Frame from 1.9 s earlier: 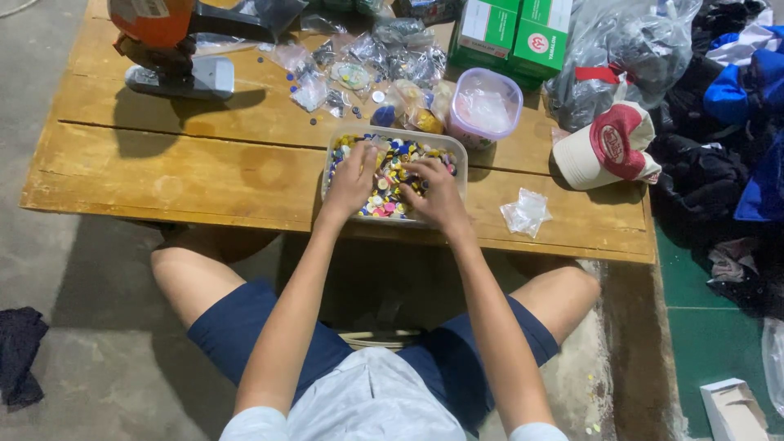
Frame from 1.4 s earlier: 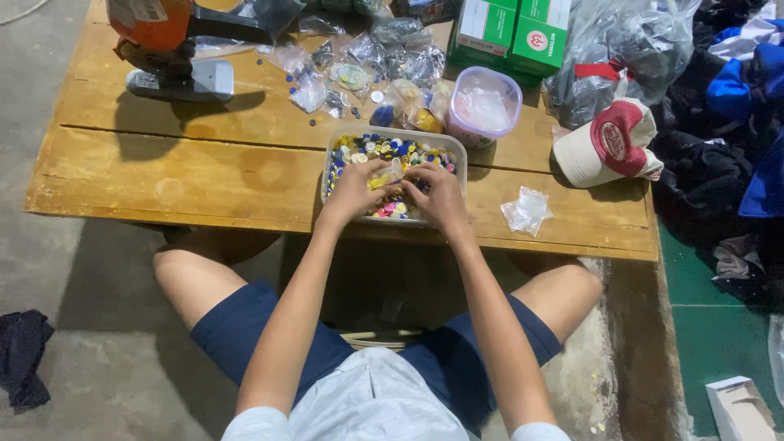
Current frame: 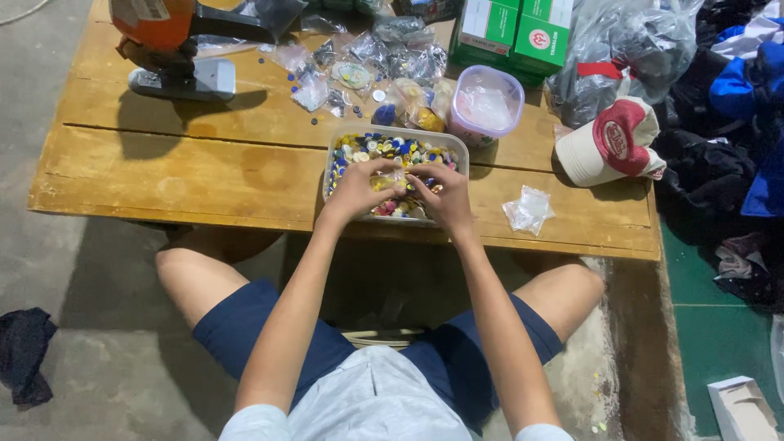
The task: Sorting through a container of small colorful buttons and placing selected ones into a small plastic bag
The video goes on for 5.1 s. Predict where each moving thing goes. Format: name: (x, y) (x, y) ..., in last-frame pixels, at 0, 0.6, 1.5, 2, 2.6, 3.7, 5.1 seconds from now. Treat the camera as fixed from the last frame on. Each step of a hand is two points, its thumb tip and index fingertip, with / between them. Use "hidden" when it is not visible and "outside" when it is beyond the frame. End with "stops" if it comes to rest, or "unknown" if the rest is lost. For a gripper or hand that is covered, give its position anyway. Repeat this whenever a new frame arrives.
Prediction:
left hand: (400, 193)/(404, 165) (400, 190)/(401, 163) (396, 178)/(394, 156) (402, 189)/(404, 158) (400, 195)/(404, 165) (402, 192)/(405, 161) (403, 178)/(388, 156)

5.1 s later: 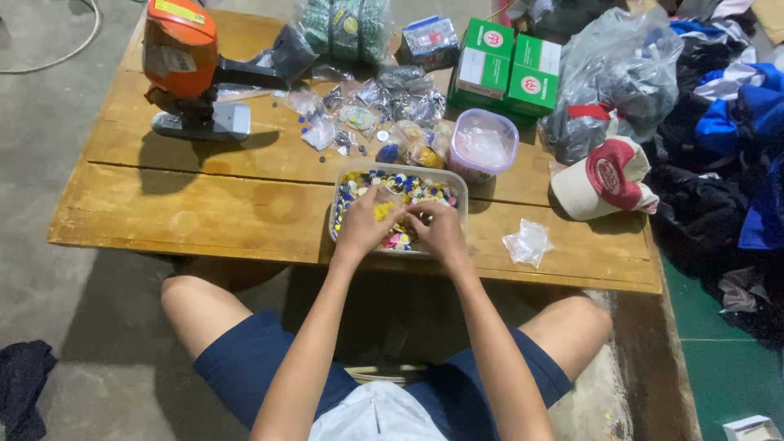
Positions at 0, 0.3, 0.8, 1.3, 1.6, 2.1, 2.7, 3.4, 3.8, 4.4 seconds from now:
left hand: (405, 213)/(391, 192) (399, 222)/(387, 198) (391, 218)/(388, 208) (387, 213)/(383, 204) (385, 215)/(388, 200) (392, 220)/(394, 203) (394, 219)/(395, 203) (391, 209)/(398, 194) (395, 211)/(391, 193) (397, 225)/(395, 201)
right hand: (409, 217)/(405, 210) (406, 215)/(407, 207) (405, 219)/(403, 210) (405, 219)/(402, 211) (408, 217)/(403, 206) (408, 221)/(403, 214) (402, 218)/(401, 210) (403, 209)/(406, 199) (409, 204)/(412, 192) (406, 210)/(400, 200)

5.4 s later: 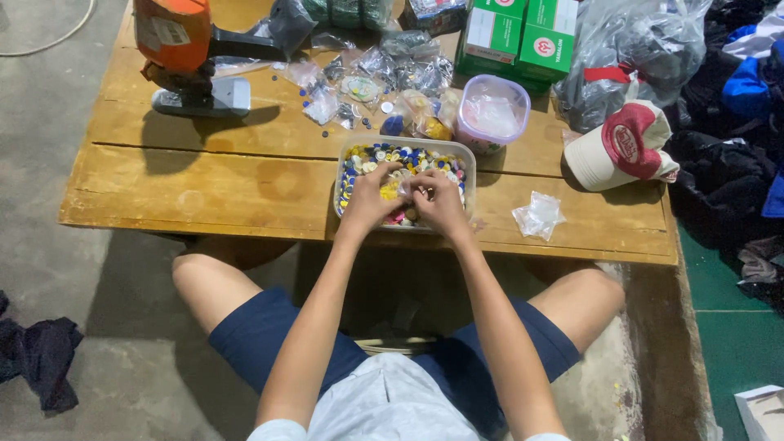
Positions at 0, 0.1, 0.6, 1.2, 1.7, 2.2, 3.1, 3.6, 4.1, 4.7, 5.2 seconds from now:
right hand: (416, 192)/(408, 190) (412, 192)/(407, 189) (406, 191)/(409, 188) (412, 179)/(410, 178) (417, 179)/(418, 179) (407, 188)/(407, 180) (411, 180)/(411, 175) (414, 182)/(411, 177) (416, 176)/(414, 174) (418, 174)/(415, 170) (405, 184)/(405, 175)

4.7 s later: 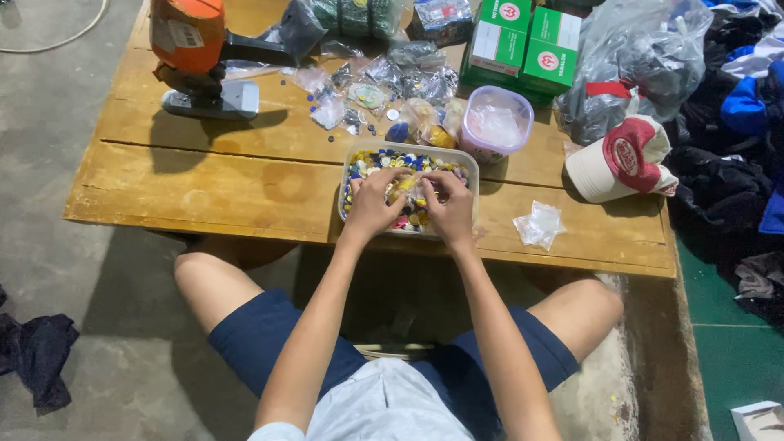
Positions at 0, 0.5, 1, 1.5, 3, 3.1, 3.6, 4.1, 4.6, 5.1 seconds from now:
small clear bag of yellow buttons: (405, 186) (401, 188) (402, 188) (381, 181) (400, 189) (399, 188) (403, 194) (402, 194) (408, 197) (409, 198)
left hand: (407, 198)/(413, 173) (406, 195)/(407, 179) (406, 193)/(411, 175) (400, 172)/(391, 179) (408, 199)/(408, 177) (402, 196)/(405, 176) (407, 205)/(411, 181) (406, 205)/(410, 180) (413, 211)/(419, 185) (417, 210)/(420, 189)
right hand: (422, 180)/(419, 176) (409, 190)/(410, 181) (421, 179)/(422, 177) (424, 197)/(419, 192) (414, 196)/(416, 187) (412, 196)/(413, 187) (424, 188)/(421, 177) (421, 194)/(415, 182) (427, 190)/(420, 182) (430, 188)/(425, 184)

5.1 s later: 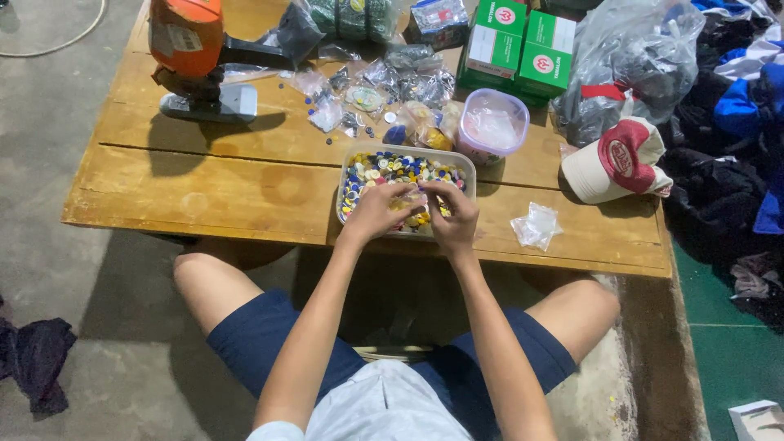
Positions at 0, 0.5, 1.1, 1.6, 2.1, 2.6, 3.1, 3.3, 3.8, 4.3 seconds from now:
small clear bag of yellow buttons: (407, 200) (377, 179) (373, 172) (376, 174) (390, 190) (391, 193) (393, 193) (394, 193) (395, 197) (395, 199)
left hand: (415, 211)/(418, 191) (390, 166)/(390, 167) (379, 170)/(376, 152) (398, 174)/(378, 155) (398, 202)/(394, 169) (398, 205)/(398, 174) (400, 204)/(395, 177) (400, 203)/(396, 178) (398, 212)/(402, 180) (402, 212)/(403, 182)
right hand: (427, 190)/(422, 185) (415, 201)/(417, 190) (412, 199)/(414, 194) (406, 207)/(406, 191) (409, 207)/(405, 205) (405, 204)/(407, 191) (415, 188)/(418, 175) (415, 189)/(416, 176) (416, 194)/(415, 183) (412, 198)/(412, 189)

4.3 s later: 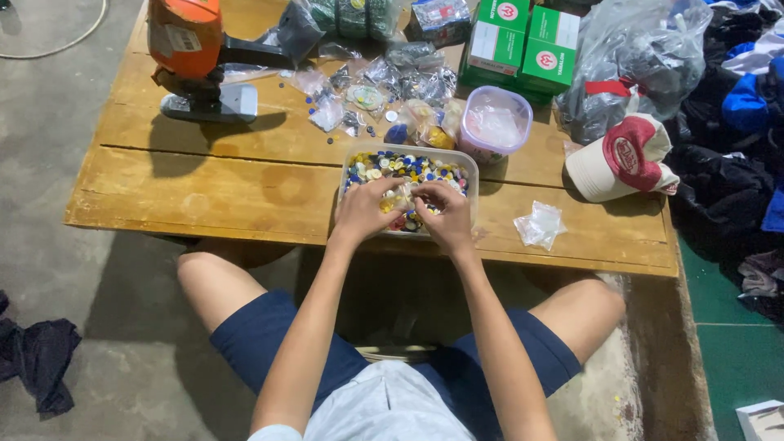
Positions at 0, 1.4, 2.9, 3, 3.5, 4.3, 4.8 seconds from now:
small clear bag of yellow buttons: (397, 200) (397, 199) (401, 182) (412, 156) (432, 130) stops
small empty clear plastic bag: hidden hidden hidden hidden hidden (458, 161) (419, 266)
left hand: (403, 213)/(405, 182) (403, 213)/(404, 182) (405, 195)/(397, 181) (405, 188)/(394, 170) (401, 190)/(394, 183) (407, 193)/(407, 185) (417, 253)/(422, 248)
right hand: (414, 199)/(413, 189) (410, 196)/(411, 182) (414, 175)/(415, 160) (426, 148)/(428, 135) (457, 112)/(457, 93) (469, 153)/(469, 142) (434, 252)/(443, 230)

